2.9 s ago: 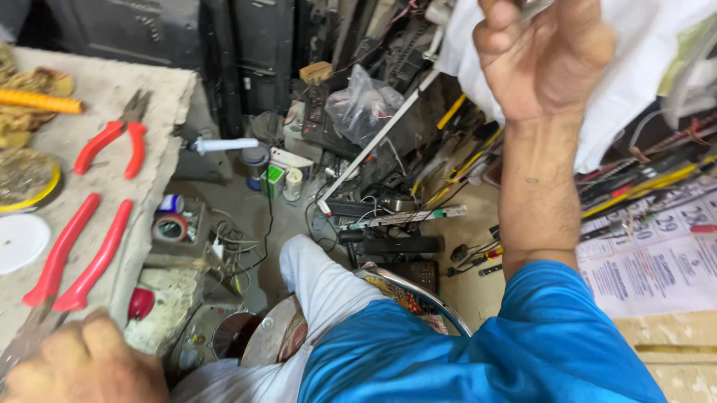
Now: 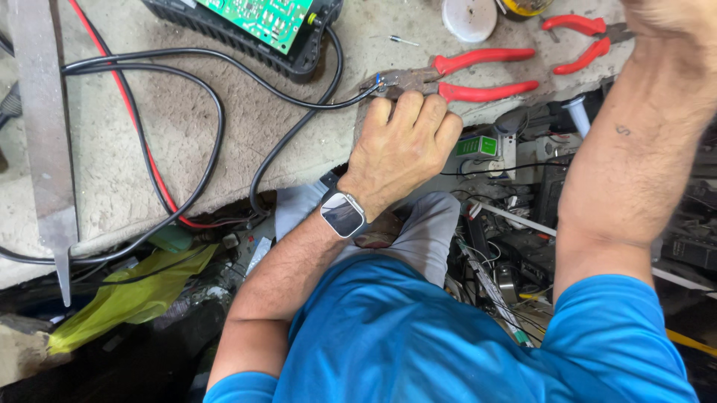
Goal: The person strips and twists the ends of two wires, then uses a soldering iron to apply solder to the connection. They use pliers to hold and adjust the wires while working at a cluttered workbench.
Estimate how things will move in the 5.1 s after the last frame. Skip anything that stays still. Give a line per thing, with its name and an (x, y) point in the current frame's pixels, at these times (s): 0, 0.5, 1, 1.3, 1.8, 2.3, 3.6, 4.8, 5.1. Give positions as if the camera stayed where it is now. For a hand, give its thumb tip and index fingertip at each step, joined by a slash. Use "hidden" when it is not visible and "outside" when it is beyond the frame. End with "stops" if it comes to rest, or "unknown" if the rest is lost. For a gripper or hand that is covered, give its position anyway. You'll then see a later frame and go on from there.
black cable with small connector end: (202, 52) (202, 52) (202, 52) (202, 52) (202, 52) (202, 52) (202, 52) (374, 79) (374, 79)
left hand: (442, 132)/(438, 128) (438, 132)/(435, 125) (437, 134)/(435, 126) (439, 136)/(439, 128) (438, 135)/(441, 124) (451, 110)/(454, 104) (450, 152)/(453, 132) (369, 117)/(374, 103) (366, 116)/(379, 104)

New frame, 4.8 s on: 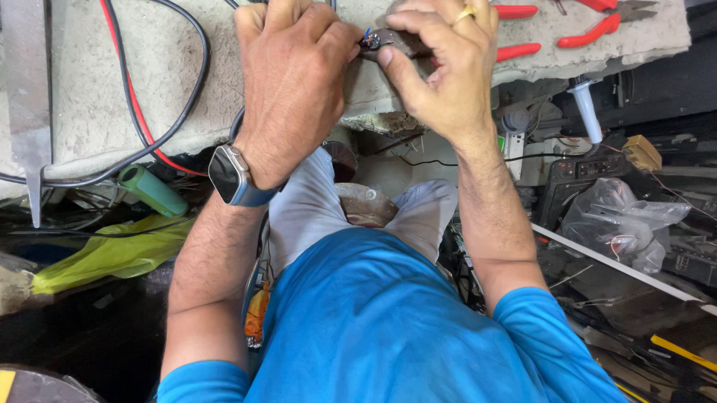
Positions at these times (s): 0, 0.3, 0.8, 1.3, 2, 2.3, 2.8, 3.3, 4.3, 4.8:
black cable with small connector end: (367, 40) (369, 41) (364, 35) (375, 32) (387, 35) (388, 35) (387, 36) (386, 33) stops
left hand: (344, 57)/(350, 42) (341, 56)/(355, 42) (342, 55)/(363, 27) (347, 55)/(359, 22) (328, 57)/(346, 27) (328, 59)/(347, 30) (331, 52)/(349, 29) (330, 45)/(352, 15) (335, 46)/(346, 24) (335, 44)/(347, 23)
right hand: (393, 53)/(400, 27) (385, 59)/(382, 35) (377, 60)/(384, 35) (381, 63)/(387, 35) (372, 62)/(380, 29) (369, 64)/(383, 33) unknown

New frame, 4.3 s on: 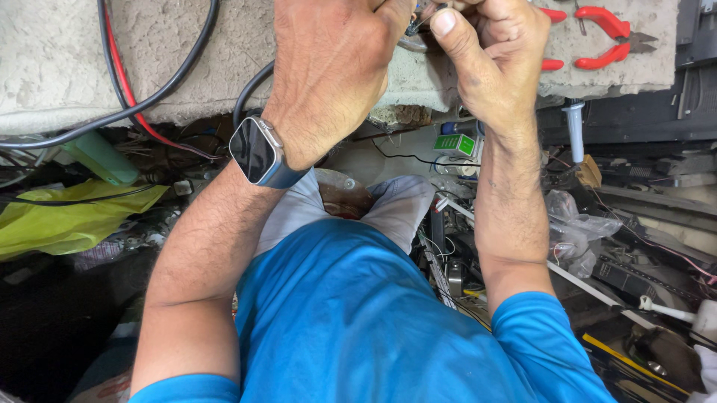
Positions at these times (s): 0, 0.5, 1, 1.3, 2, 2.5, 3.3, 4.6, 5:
black cable with small connector end: (413, 26) (412, 23) outside outside outside outside outside outside outside
small diode with thin wire leads: (446, 4) (460, 6) (426, 0) (427, 2) (424, 1) (426, 2) (429, 5) hidden hidden
left hand: (368, 31)/(388, 10) (371, 30)/(389, 9) (378, 33)/outside (378, 39)/outside (388, 12)/(398, 0) unknown
right hand: (439, 13)/(434, 8) (444, 12)/(430, 12) (435, 4)/outside (432, 4)/outside outside (449, 7)/(462, 29) (434, 7)/outside unknown

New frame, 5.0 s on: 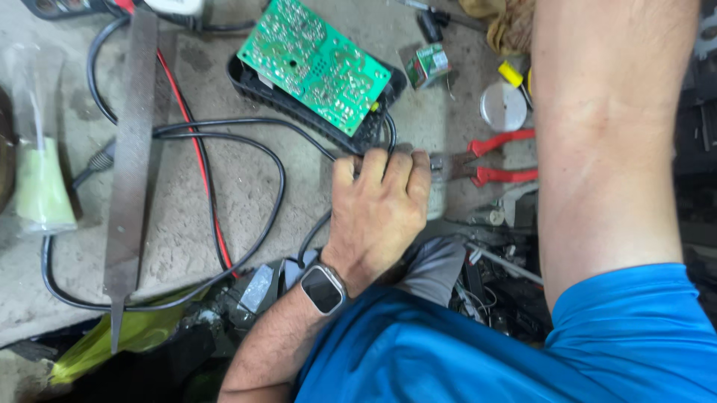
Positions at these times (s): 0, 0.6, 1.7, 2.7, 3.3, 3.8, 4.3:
black cable with small connector end: (252, 120) (312, 163) (331, 175) (351, 196) (358, 209) (448, 207) hidden
left hand: (416, 185)/(420, 155) (410, 205)/(422, 179) (416, 204)/(432, 185) (461, 203)/(464, 189) (469, 217)/(467, 211) (449, 193)/(432, 201) (438, 199)/(435, 205)

